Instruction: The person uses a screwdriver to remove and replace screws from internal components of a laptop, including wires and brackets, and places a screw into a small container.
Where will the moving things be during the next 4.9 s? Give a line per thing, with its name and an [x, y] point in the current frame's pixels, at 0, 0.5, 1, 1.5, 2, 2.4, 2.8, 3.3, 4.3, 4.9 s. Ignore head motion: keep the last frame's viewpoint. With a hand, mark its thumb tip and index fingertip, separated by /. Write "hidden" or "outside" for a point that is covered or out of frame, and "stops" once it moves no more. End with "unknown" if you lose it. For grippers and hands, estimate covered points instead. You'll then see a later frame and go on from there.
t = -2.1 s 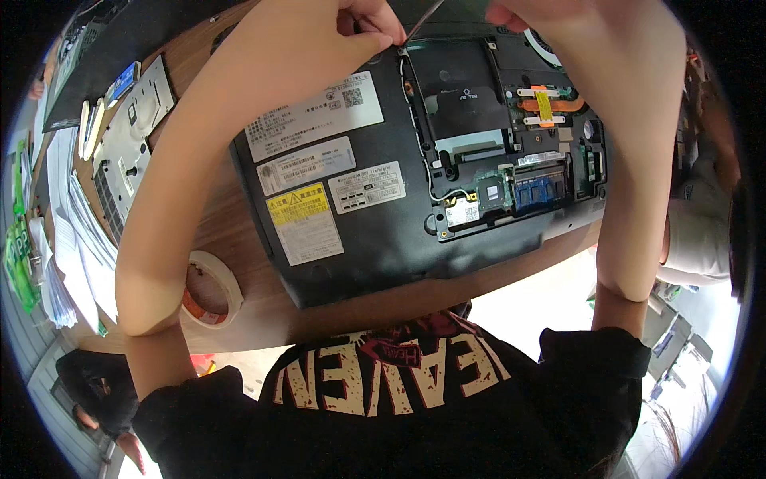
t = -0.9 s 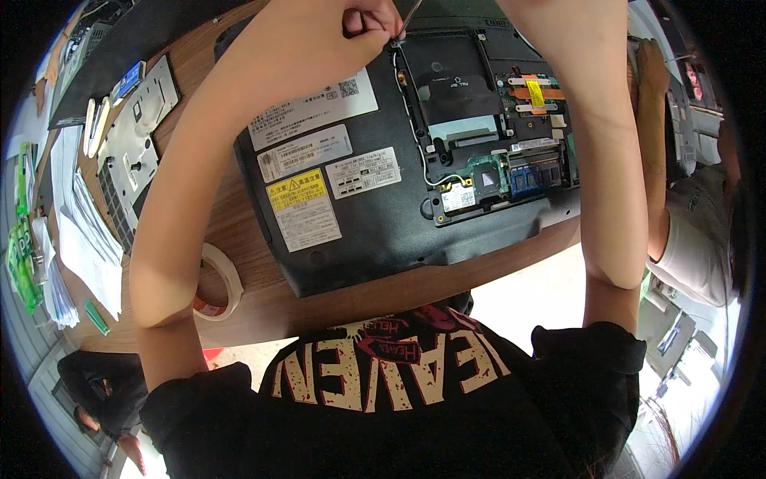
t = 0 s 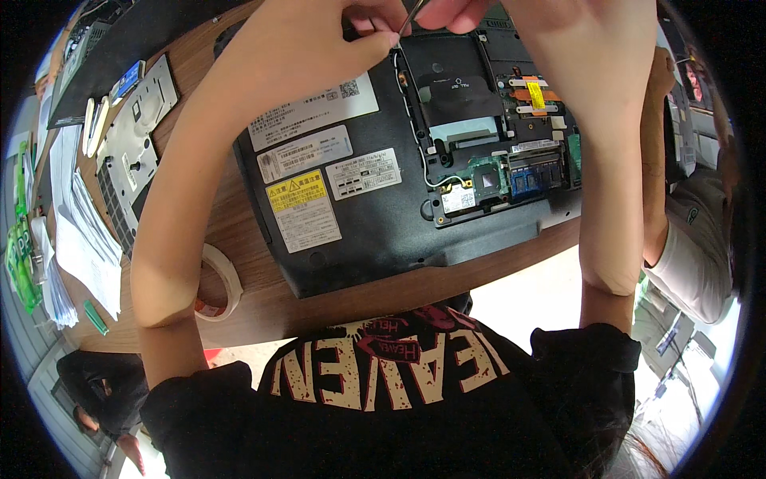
red and yellow screwdriver: [415, 12] [418, 9] [429, 10] [431, 4] outside [576, 4] [592, 52] [545, 56] [556, 70] [575, 76]
thin antenna wire: [395, 55] [397, 55] [399, 59] [399, 53] [397, 51] [401, 56] [401, 56] [401, 56] [401, 61] [410, 63]
left hand: [393, 39]/[396, 26] [378, 27]/[381, 20] [404, 46]/[395, 31] [398, 45]/[389, 31] [392, 34]/[388, 32] [397, 38]/[386, 40] [376, 35]/[386, 26] [360, 40]/[371, 28] [376, 59]/[380, 44] [380, 64]/[385, 50]
right hand: outside outside outside/[480, 12] outside unknown

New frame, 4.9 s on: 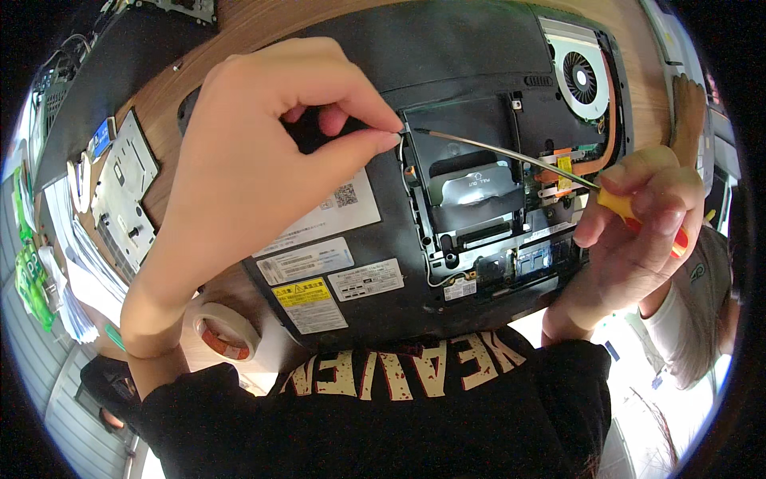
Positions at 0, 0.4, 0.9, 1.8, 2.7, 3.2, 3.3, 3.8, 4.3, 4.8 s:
red and yellow screwdriver: [597, 190] [598, 194] [609, 202] [606, 179] [570, 158] [555, 174] [542, 132] [532, 169] [517, 108] [515, 135]
thin antenna wire: [401, 140] [404, 142] [402, 141] [383, 131] [377, 117] [381, 120] [383, 117] [378, 107] stops
left hand: [365, 144]/[370, 127] [377, 142]/[389, 125] [373, 132]/[374, 125] [360, 123]/[358, 104] [364, 114]/[362, 94] [367, 115]/[365, 97] [366, 112]/[363, 92] [361, 96]/[356, 84] [366, 107]/[363, 85] [353, 94]/[357, 76]
right hand: [683, 216]/[641, 195] [685, 218]/[639, 196] [696, 236]/[645, 210] [637, 177]/[621, 160] [556, 126]/[609, 153] [484, 162]/[601, 127] [470, 145]/[581, 90] [481, 145]/[605, 148] [474, 84]/[566, 68] [453, 124]/[581, 97]

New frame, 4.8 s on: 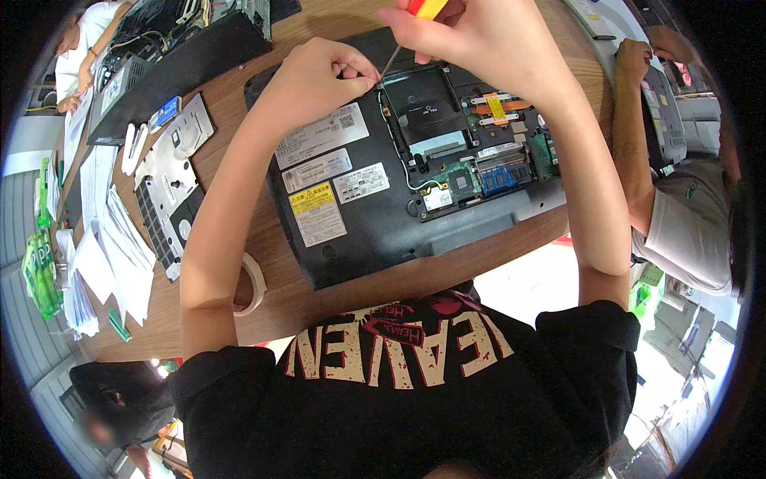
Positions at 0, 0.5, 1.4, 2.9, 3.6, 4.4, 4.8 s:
red and yellow screwdriver: [412, 19] [409, 19] [392, 34] [396, 36] [388, 36] [393, 42] [389, 37]
left hand: [365, 84]/[368, 76] [381, 90]/[375, 76] [368, 85]/[370, 78] [379, 83]/[375, 75] [368, 83]/[368, 75] [371, 81]/[369, 78] [367, 75]/[367, 71]
right hand: [393, 21]/[422, 1] [376, 14]/outside [349, 2]/[398, 9] outside/[405, 4] [385, 4]/outside [372, 10]/outside outside

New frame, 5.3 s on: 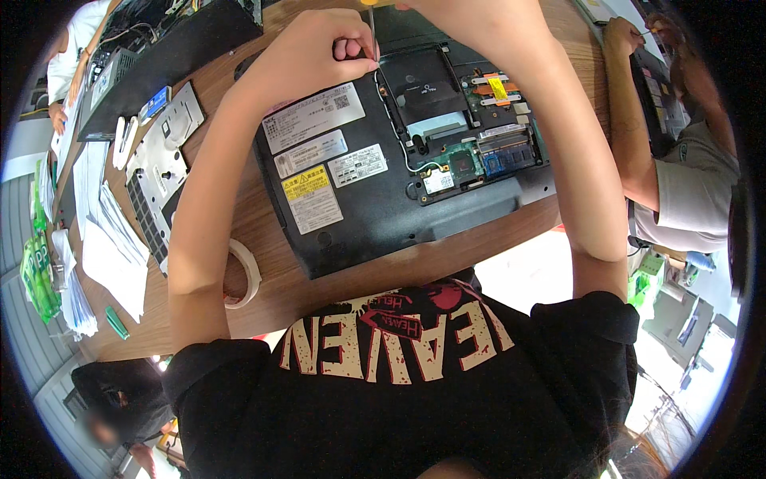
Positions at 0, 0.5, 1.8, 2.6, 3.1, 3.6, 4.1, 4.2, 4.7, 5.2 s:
red and yellow screwdriver: [371, 12] [378, 13] [384, 19] [361, 21] [383, 23] stops

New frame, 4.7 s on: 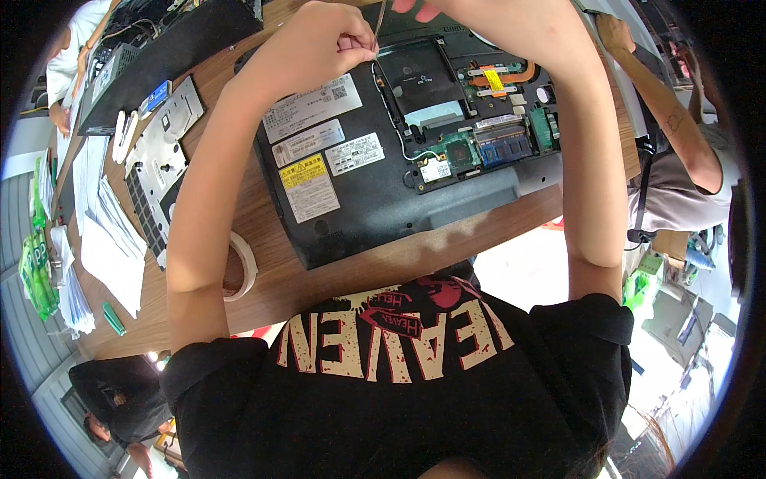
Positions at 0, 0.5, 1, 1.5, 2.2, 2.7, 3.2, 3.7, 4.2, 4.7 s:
red and yellow screwdriver: [382, 13] [377, 15] [370, 28] [369, 32] [374, 9] [373, 12] [375, 16] [373, 19] [381, 18] [371, 21]
left hand: [375, 52]/[367, 47] [369, 52]/[369, 49] [355, 48]/[362, 37] [358, 50]/[365, 41] [381, 40]/[383, 32] [380, 42]/[375, 36] [379, 39]/[381, 37] [366, 50]/[371, 37] [368, 54]/[372, 43] [361, 58]/[365, 51]

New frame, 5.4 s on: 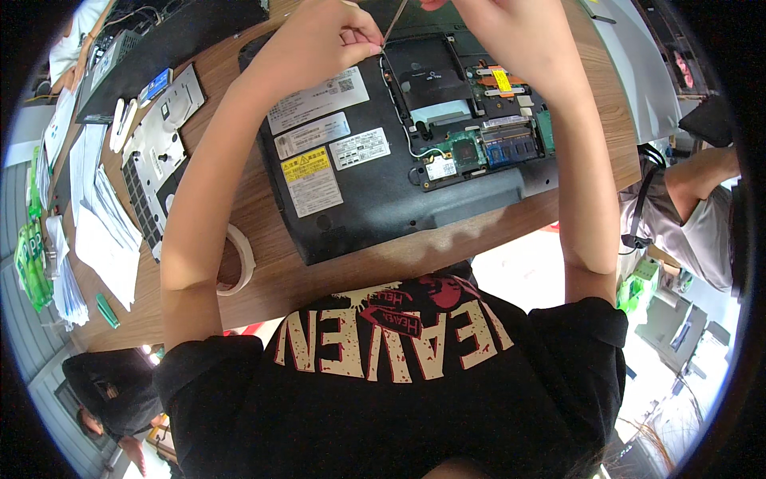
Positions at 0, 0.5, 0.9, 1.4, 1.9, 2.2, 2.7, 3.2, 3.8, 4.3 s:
red and yellow screwdriver: [399, 13] [395, 14] [401, 13] [424, 11] [402, 9] [413, 8] outside [513, 8] [496, 75] [635, 162]
black hard drive bracket: [429, 81] [429, 81] [429, 81] [429, 81] [429, 81] [429, 81] [429, 81] [429, 81] [432, 74] [378, 149]
thin antenna wire: [381, 56] [380, 56] [381, 57] [381, 58] [381, 61] [379, 59] [379, 59] [383, 52] [395, 19] [416, 98]
left hand: [373, 51]/[374, 45] [370, 50]/[370, 43] [368, 44]/[373, 39] [366, 43]/[371, 40] [379, 53]/[379, 45] [361, 39]/[367, 32] [368, 38]/[375, 34] [380, 52]/[378, 44] [386, 24]/[388, 24] [346, 53]/[339, 47]
right hand: outside outside outside outside outside outside outside outside [483, 49]/[497, 53] [696, 137]/[646, 137]

